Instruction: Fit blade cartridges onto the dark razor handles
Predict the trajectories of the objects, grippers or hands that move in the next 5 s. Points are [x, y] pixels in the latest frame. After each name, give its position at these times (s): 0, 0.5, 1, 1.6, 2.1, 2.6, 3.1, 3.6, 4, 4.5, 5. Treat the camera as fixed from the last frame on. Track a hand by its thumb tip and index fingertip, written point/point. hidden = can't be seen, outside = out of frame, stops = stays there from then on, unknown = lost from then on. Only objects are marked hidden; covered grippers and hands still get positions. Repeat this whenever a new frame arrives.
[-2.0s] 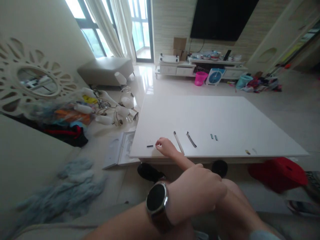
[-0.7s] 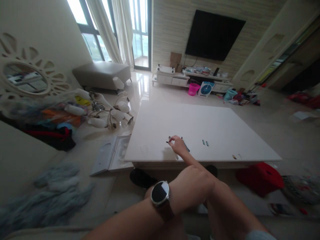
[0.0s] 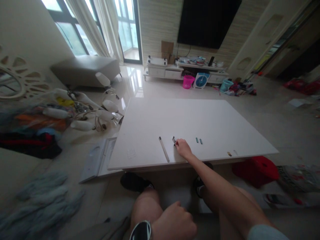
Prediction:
small dark blade cartridge: [175, 145] [173, 144] [170, 142] [165, 153] [172, 143] [173, 147] [172, 146] [172, 144] [169, 144] [167, 149] [168, 149]
dark and grey razor handle: [175, 142] [174, 148] [172, 148] [166, 159] [171, 178] [172, 185] [163, 165] stops
left hand: [190, 232]/[187, 233] [187, 227]/[186, 229] [177, 167]/[175, 161] [164, 148]/[162, 148] [169, 162]/[170, 166] [168, 170]/[172, 171] [163, 154]/[167, 153] [165, 155]/[168, 154] [165, 156]/[169, 155] [165, 155]/[167, 155] [164, 155]/[166, 157]
right hand: [177, 145]/[176, 145] [177, 151]/[175, 149] [170, 148]/[169, 146] [164, 156]/[164, 153] [172, 141]/[174, 141] [173, 143]/[174, 141] [174, 142]/[174, 140] [171, 145]/[174, 144] [169, 146]/[172, 146] [168, 152]/[171, 150] [167, 151]/[168, 149]

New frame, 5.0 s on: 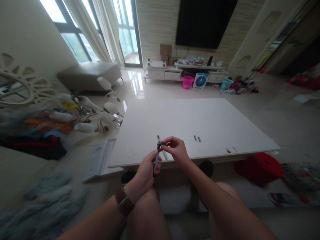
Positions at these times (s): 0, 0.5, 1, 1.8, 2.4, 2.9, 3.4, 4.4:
small dark blade cartridge: [161, 143] [163, 143] [162, 141] [161, 142] [162, 140] [166, 140] [162, 142] [161, 142]
dark and grey razor handle: [157, 161] [159, 157] [160, 155] [160, 156] [161, 154] [161, 156] stops
left hand: [159, 150]/[161, 152] [166, 151]/[163, 151] [167, 153]/[163, 152] [166, 152]/[164, 151] [167, 154]/[164, 154] [167, 154]/[164, 153] stops
right hand: [160, 146]/[162, 144] [164, 142]/[165, 141] [165, 142]/[164, 140] [165, 143]/[164, 140] [165, 141]/[167, 140] [165, 142]/[165, 135] [165, 142]/[164, 139] [167, 140]/[166, 142]

